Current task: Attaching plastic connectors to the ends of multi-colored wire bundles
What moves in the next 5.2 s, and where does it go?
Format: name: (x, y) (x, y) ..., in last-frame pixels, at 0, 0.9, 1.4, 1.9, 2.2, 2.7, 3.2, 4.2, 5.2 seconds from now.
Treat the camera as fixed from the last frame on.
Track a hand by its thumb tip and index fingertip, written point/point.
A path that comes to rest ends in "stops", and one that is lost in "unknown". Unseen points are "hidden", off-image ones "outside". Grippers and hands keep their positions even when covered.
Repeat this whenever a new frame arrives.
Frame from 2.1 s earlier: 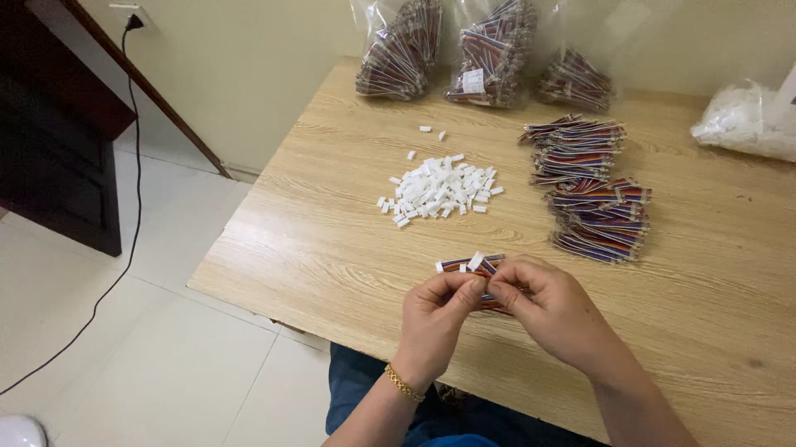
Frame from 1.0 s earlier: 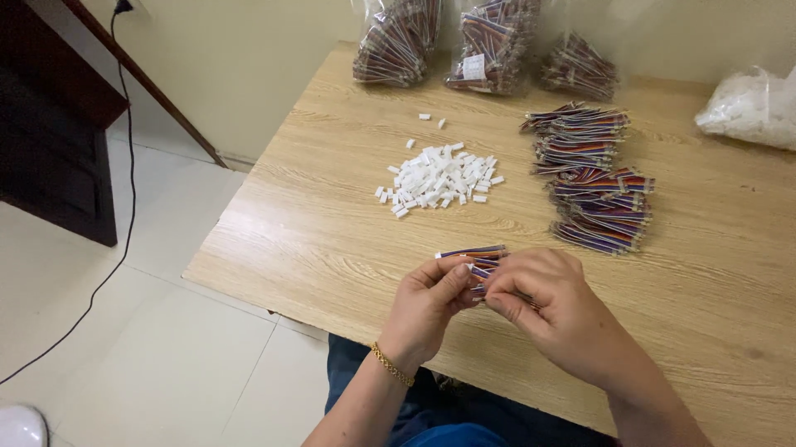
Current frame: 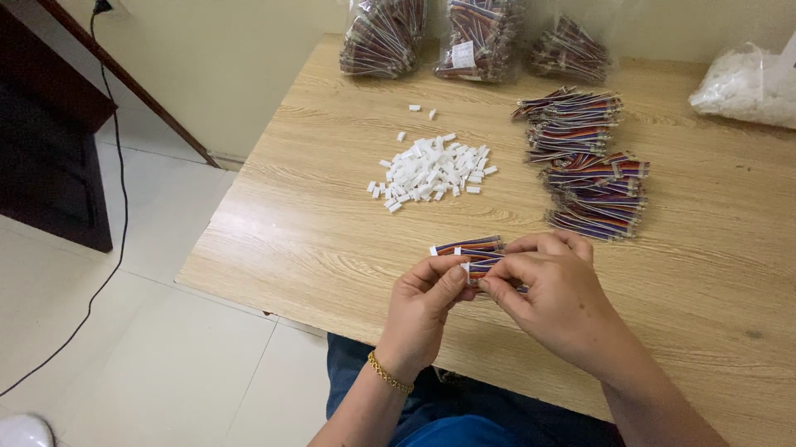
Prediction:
multi-colored wire strip: hidden hidden hidden hidden hidden (608, 170) (617, 170) (519, 259) (502, 269)
left hand: (462, 274)/(466, 263) (470, 272)/(474, 263) (472, 274)/(474, 265) (455, 258)/(458, 249) (446, 265)/(447, 255) (443, 270)/(447, 261) (451, 269)/(454, 256) (507, 271)/(501, 252) (497, 278)/(504, 285)
right hand: (485, 284)/(490, 283) (488, 280)/(499, 290) (489, 278)/(495, 285) (506, 265)/(503, 259) (641, 182)/(644, 177) (592, 171)/(606, 164) (633, 162)/(643, 149) (534, 238)/(525, 227) (521, 256)/(517, 250)

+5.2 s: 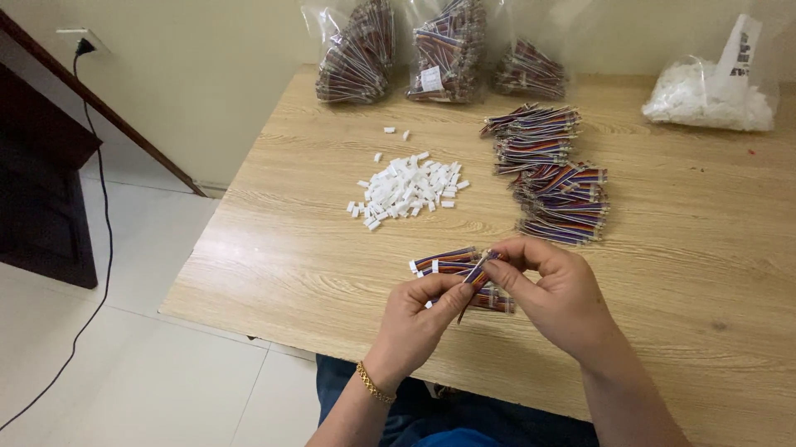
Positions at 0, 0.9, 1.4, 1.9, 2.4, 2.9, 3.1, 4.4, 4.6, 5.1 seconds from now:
multi-colored wire strip: (474, 278) (465, 283) (462, 291) (478, 271) (492, 266) (482, 264) (466, 276) (460, 287) stops
small white plastic connector: hidden hidden hidden hidden hidden (454, 245) (444, 272) (441, 285) stops
left hand: (469, 288)/(477, 293) (458, 287)/(452, 300) (453, 295)/(451, 299) (450, 228)/(446, 223) (444, 210)/(443, 212) (451, 247)/(452, 243) (436, 272)/(443, 256) (433, 286)/(442, 271) (433, 286)/(440, 271) (439, 283)/(444, 271)
right hand: (490, 265)/(486, 259) (479, 283)/(468, 270) (467, 296)/(470, 294) (480, 271)/(486, 283) (491, 267)/(493, 277) (487, 267)/(483, 277) (474, 281)/(478, 297) (465, 292)/(469, 306) stops

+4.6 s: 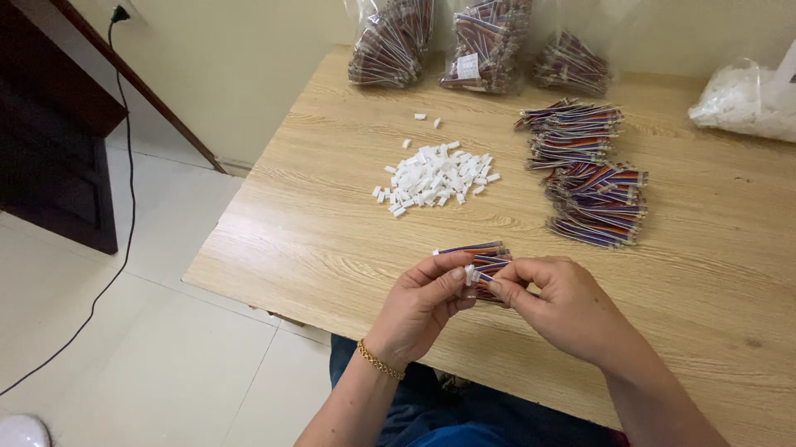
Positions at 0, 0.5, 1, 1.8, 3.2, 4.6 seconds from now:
left hand: (460, 276)/(468, 262) (466, 274)/(471, 262) (465, 279)/(470, 267) (468, 278)/(473, 265) (478, 280)/(481, 268) (480, 284)/(486, 275)

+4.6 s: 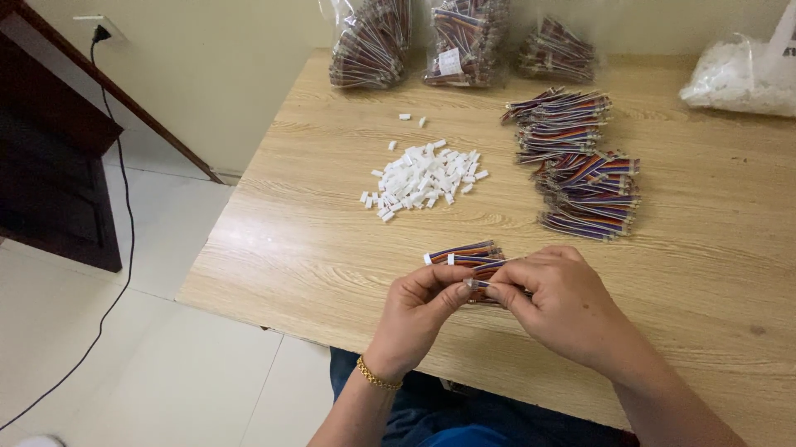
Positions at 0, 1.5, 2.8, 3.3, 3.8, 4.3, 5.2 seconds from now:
multi-colored wire strip: (486, 284) (484, 285) (486, 285) (480, 285) (480, 272) (487, 263) (479, 268)
small white plastic connector: (468, 283) (470, 281) (471, 281) (467, 283) (470, 270) (466, 259) (460, 264)
left hand: (469, 289)/(474, 279) (470, 289)/(472, 278) (474, 288)/(478, 279) (468, 291)/(470, 283) (470, 274)/(470, 266) (453, 273)/(458, 265) (471, 275)/(469, 276)
right hand: (490, 289)/(499, 298) (487, 288)/(492, 297) (486, 291)/(494, 292) (480, 289)/(488, 293) (479, 268)/(482, 281) (495, 273)/(495, 288) (487, 272)/(483, 264)

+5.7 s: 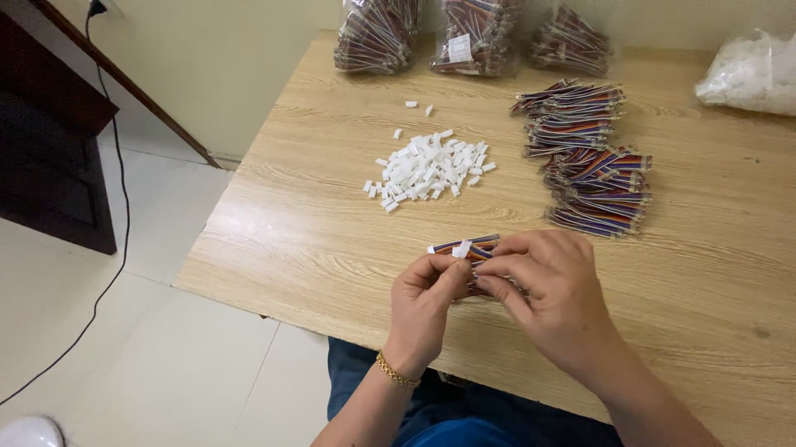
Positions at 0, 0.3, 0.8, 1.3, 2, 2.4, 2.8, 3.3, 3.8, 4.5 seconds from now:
multi-colored wire strip: (480, 255) (476, 256) (483, 264) (481, 274) (480, 273) (484, 273) (485, 269) (483, 267) (490, 263) (493, 263)
small white plastic connector: (463, 250) (459, 251) (467, 260) (465, 266) (462, 274) (465, 274) (467, 272) (464, 270) (474, 266) (475, 267)
left hand: (465, 266)/(465, 273) (468, 271)/(471, 276) (454, 262)/(454, 248) (462, 269)/(464, 266) (458, 277)/(465, 262) (461, 278)/(468, 264) (465, 277)/(471, 262) (465, 277)/(468, 264) (478, 270)/(481, 254) (476, 269)/(480, 255)
right hand: (478, 280)/(480, 272) (480, 271)/(481, 265) (482, 280)/(489, 284) (487, 303)/(491, 309) (486, 290)/(492, 297) (488, 290)/(497, 298) (488, 289)/(494, 294) (484, 284)/(493, 294) (493, 276)/(500, 287) (499, 272)/(501, 278)

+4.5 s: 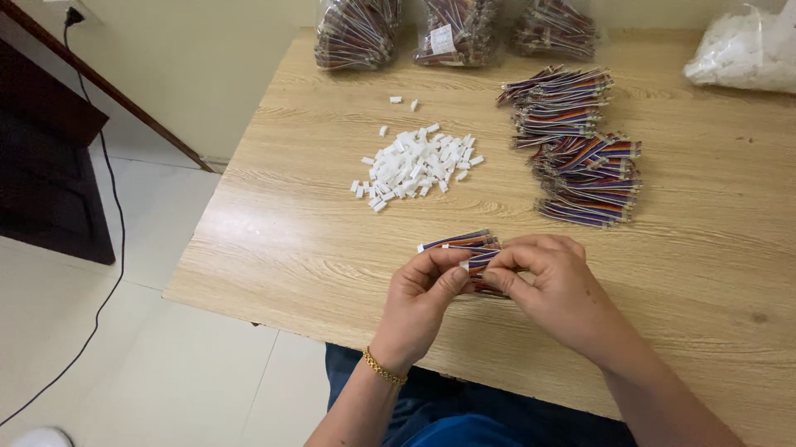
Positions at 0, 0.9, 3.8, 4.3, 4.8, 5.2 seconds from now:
bunch of wire strips with white connectors: (468, 253) (468, 253) outside outside hidden hidden
left hand: (465, 268)/(470, 253) (462, 279)/(464, 268) outside outside (300, 431)/(297, 423) (227, 437)/(233, 423)

